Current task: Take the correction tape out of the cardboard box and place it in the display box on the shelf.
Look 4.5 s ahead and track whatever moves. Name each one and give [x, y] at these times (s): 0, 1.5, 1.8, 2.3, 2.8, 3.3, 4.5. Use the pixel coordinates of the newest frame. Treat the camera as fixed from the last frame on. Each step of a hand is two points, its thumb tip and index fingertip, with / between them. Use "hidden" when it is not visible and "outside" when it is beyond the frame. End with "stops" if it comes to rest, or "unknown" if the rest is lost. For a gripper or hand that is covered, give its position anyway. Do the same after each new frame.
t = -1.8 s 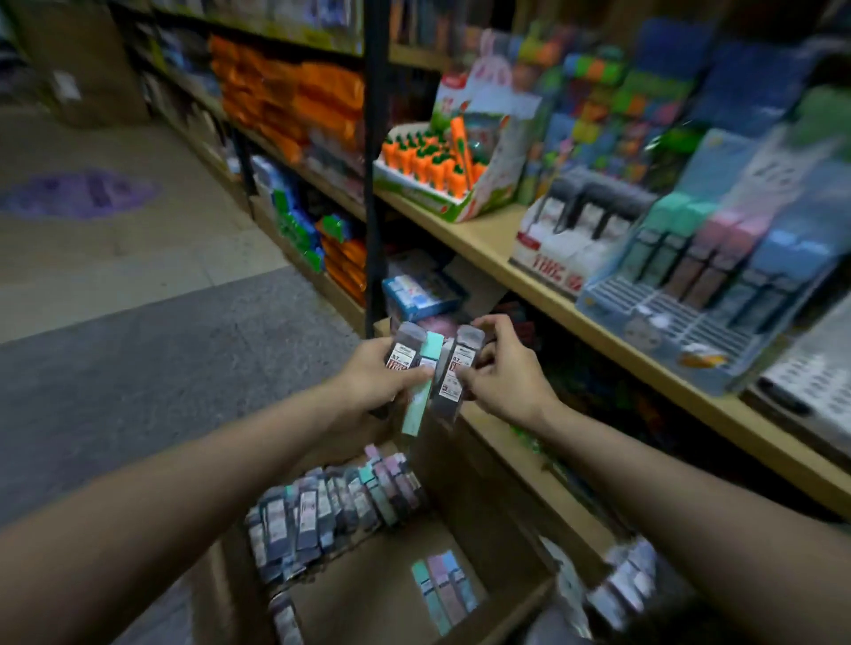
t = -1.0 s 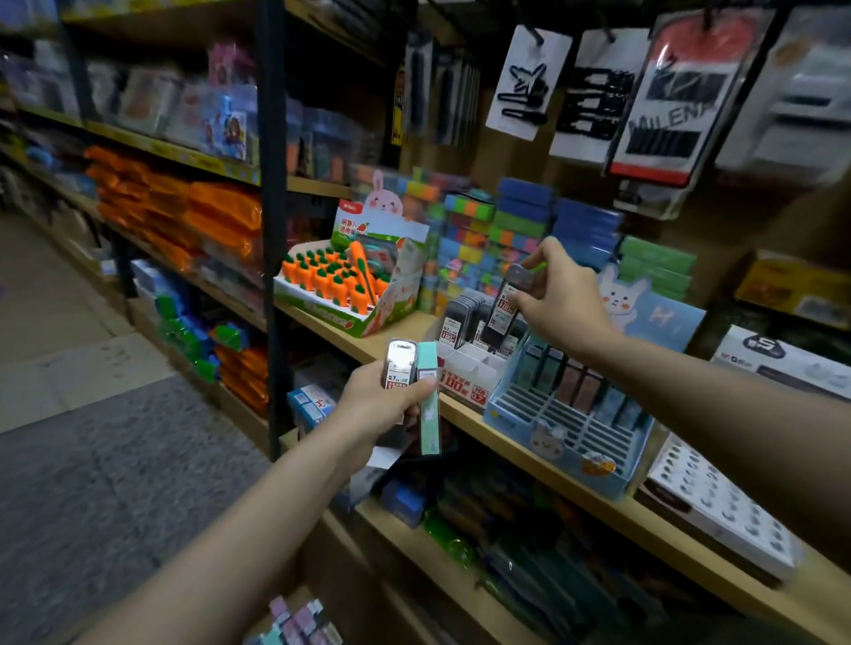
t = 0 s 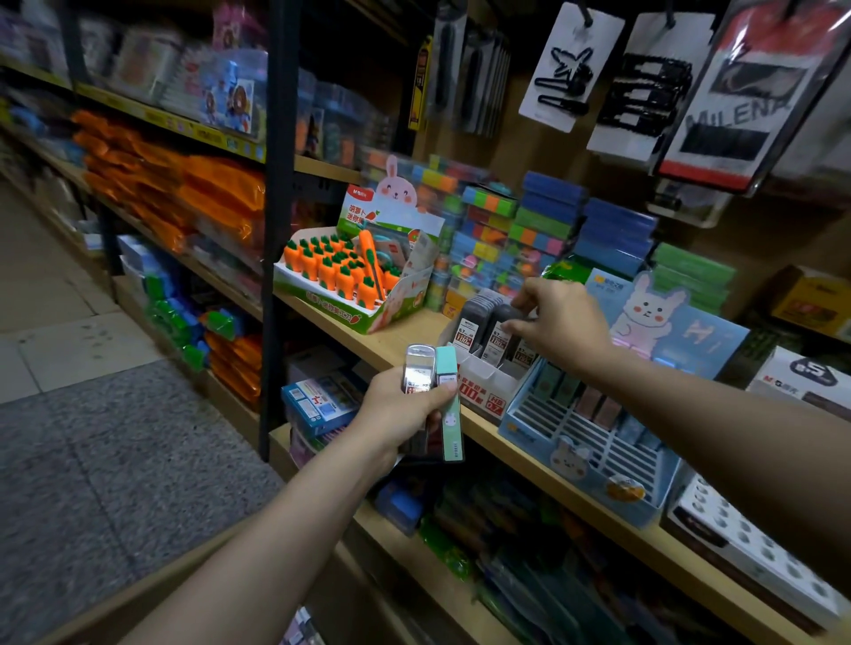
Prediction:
slim mint green case: [449, 403] [579, 369] [576, 373] [575, 387] stops
grey case with white label: [419, 386] [481, 405] [486, 408] [491, 396] [530, 304] [497, 338] hidden
left hand: [453, 381]/[449, 370] [489, 408]/[496, 387] [495, 408]/[499, 388] [494, 393]/[492, 366] [488, 396]/[483, 347] [490, 413]/[494, 360] outside
right hand: [503, 323]/[519, 311] [584, 342]/[596, 327] [581, 350]/[594, 334] [546, 332]/[559, 309] [539, 277]/[555, 258] [497, 320]/[508, 302] outside

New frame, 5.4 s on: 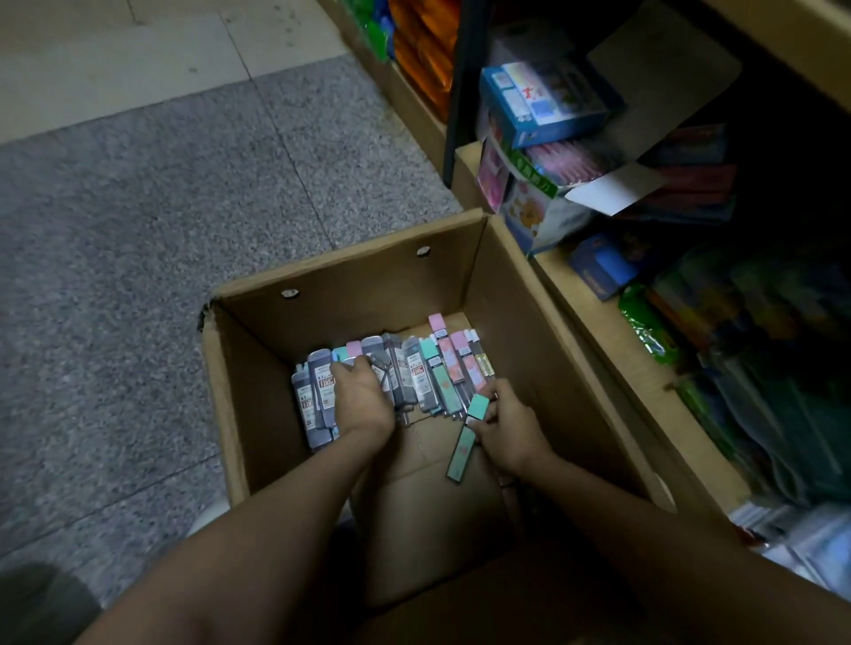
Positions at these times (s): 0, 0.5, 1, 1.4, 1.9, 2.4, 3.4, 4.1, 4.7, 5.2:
slim mint green case: [467, 438] [579, 347] hidden hidden outside outside outside hidden hidden hidden
grey case with white label: [372, 378] [508, 273] outside outside outside outside outside outside stops
left hand: [375, 394]/[367, 366] [519, 287]/[539, 227] outside outside outside outside outside outside [406, 422]/[412, 416] [403, 381]/[387, 344]
right hand: [470, 419]/[475, 393] [580, 314]/[601, 264] unknown

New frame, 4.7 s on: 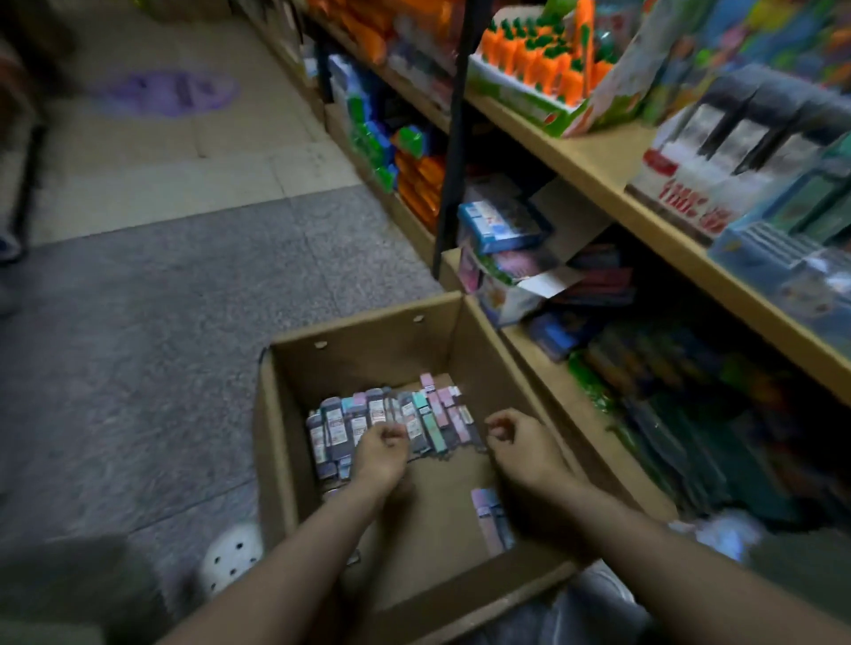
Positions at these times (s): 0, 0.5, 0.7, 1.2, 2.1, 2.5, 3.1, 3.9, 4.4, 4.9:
slim mint green case: [429, 422] [429, 422] [429, 422] [440, 425] [388, 412] [433, 358] [630, 242] [651, 187] [687, 190] outside
grey case with white label: [412, 424] [412, 424] [412, 424] [412, 424] [429, 414] [483, 361] [789, 223] [764, 114] [753, 130] [753, 130]
left hand: [403, 444]/[409, 439] [400, 421]/[388, 391] [410, 433]/[400, 400] [414, 424]/[403, 415] [386, 412]/[387, 401] [439, 355]/[446, 312] [653, 231]/[691, 150] [660, 171]/[664, 148] [699, 177]/[707, 156] [799, 260]/[814, 207]
right hand: [492, 439]/[483, 428] [441, 445]/[452, 436] [433, 441]/[451, 437] [445, 454]/[447, 453] [433, 421]/[433, 390] [481, 378]/[484, 325] [775, 210]/outside [757, 113]/[825, 54] [779, 94]/[791, 71] outside

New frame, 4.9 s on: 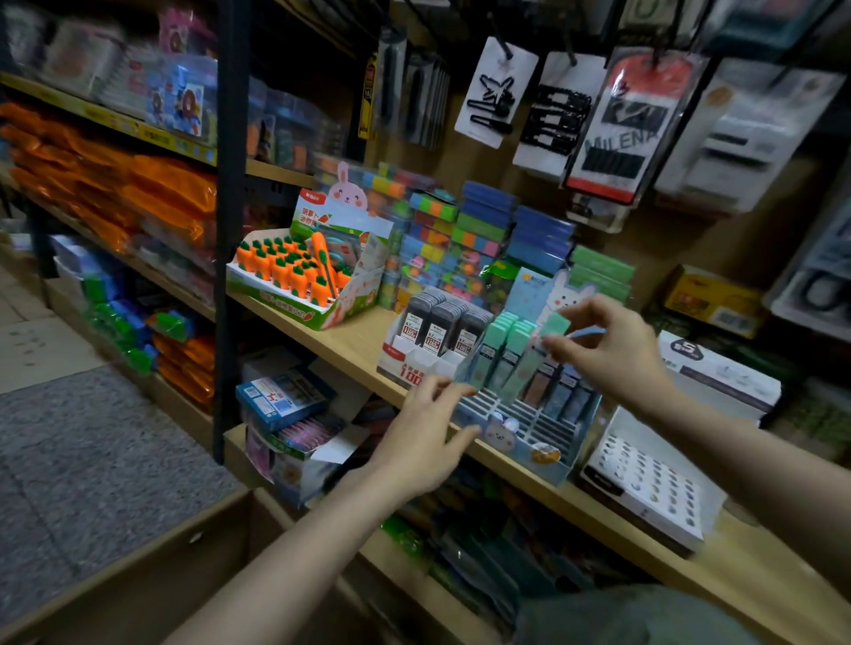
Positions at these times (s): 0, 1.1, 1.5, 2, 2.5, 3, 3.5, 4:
slim mint green case: [533, 358] [504, 365] stops
grey case with white label: hidden hidden hidden outside outside outside [216, 550] [372, 441]
slim pink case: [237, 625] [237, 625] [237, 625] [237, 625] [237, 625] [266, 633] [268, 555] [427, 458]
left hand: [483, 421]/[480, 383] [467, 464]/[480, 402] [346, 516]/[352, 528] outside outside outside [224, 545]/[222, 501] [382, 432]/[381, 383]
right hand: [541, 339]/[557, 318] [515, 353]/[525, 313] [397, 517]/[389, 503] outside/[271, 642] outside/[234, 618] outside/[251, 626] [250, 595]/[262, 515] [426, 453]/[437, 399]

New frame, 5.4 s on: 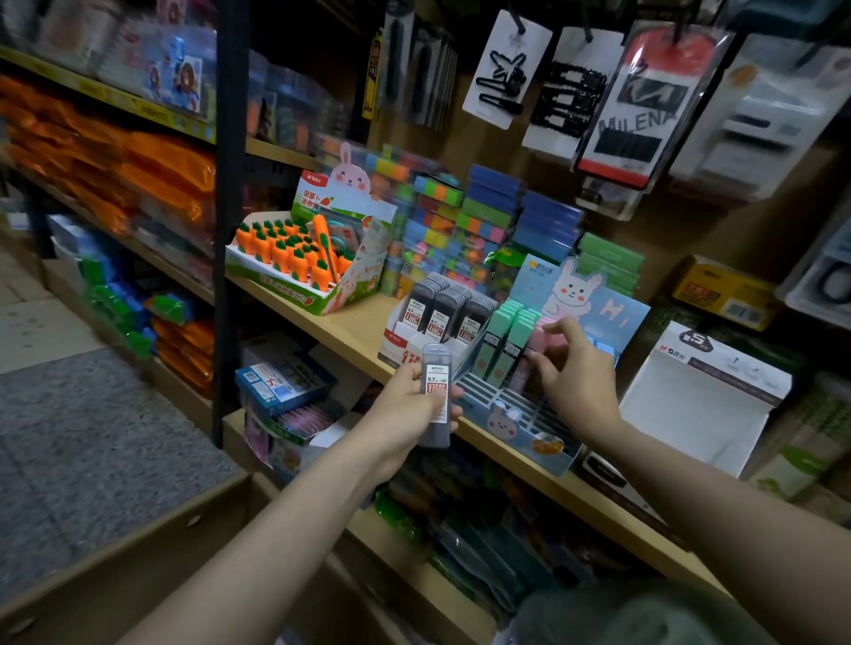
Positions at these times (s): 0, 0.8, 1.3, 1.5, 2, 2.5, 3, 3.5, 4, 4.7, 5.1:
grey case with white label: [436, 395] [447, 373] [448, 302] [441, 310] [438, 320] stops
slim light blue case: outside outside outside outside outside outside outside outside outside [330, 499] [526, 419]
grey case with white label: hidden hidden hidden hidden hidden hidden outside outside outside [267, 523] [440, 444]
left hand: [444, 389]/[446, 367] [447, 370]/[456, 359] [428, 389]/[432, 334] [425, 385]/[433, 332] [425, 399]/[432, 335] [215, 539]/[222, 535] outside outside outside [276, 532]/[274, 463] [454, 445]/[444, 378]
right hand: [529, 351]/[538, 333] [450, 349]/[453, 321] [455, 277]/[462, 256] [442, 290]/[447, 266] [455, 297]/[454, 260] [311, 523]/[300, 520] outside outside/[222, 642] outside/[239, 623] [316, 519]/[340, 438] [522, 411]/[558, 371]

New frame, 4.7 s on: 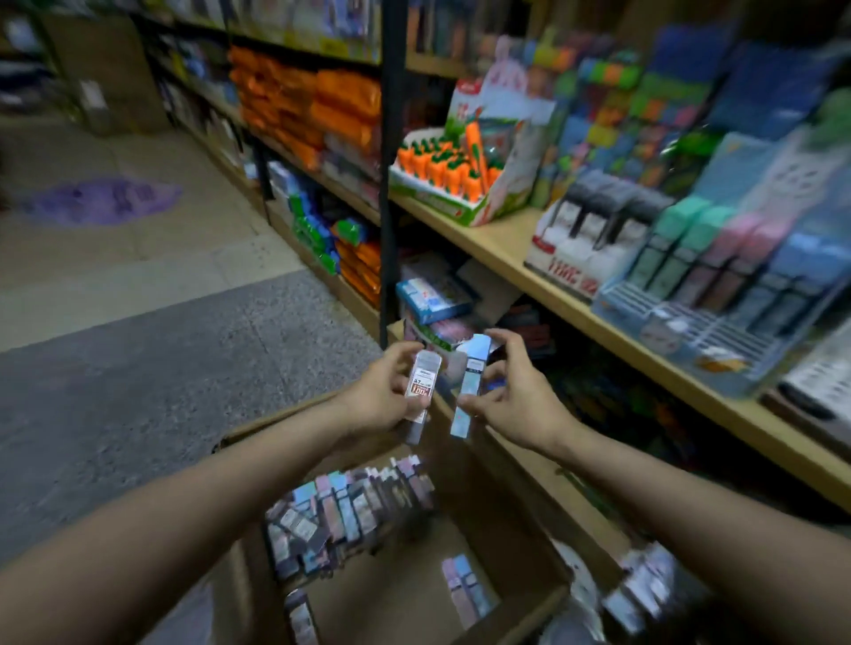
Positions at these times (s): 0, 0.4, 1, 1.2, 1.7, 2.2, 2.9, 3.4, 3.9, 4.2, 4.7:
slim light blue case: [469, 386] [687, 323] [805, 288] [798, 294] [792, 298] [783, 299] [768, 300] [768, 300] hidden hidden hidden
grey case with white label: [419, 395] [579, 341] [630, 327] [618, 318] [616, 320] [615, 295] [642, 197] [621, 240] [622, 238] [622, 238] hidden
left hand: [426, 402]/[424, 350] [594, 343]/[589, 277] [642, 329]/[631, 293] [631, 317]/[623, 283] [632, 319]/[622, 285] [616, 298]/[627, 286] [577, 287]/[585, 237] [568, 293]/[589, 238] [549, 327]/[571, 277] [404, 443]/[409, 423] [374, 582]/[336, 554]
right hand: [457, 396]/[480, 333] [682, 313]/[740, 266] [808, 280]/outside [811, 273]/outside [799, 283]/[835, 269] [656, 272]/[667, 243] [657, 163]/[675, 150] [620, 215]/[636, 203] [619, 202]/[617, 177] [489, 434]/[480, 425] [453, 599]/[452, 546]

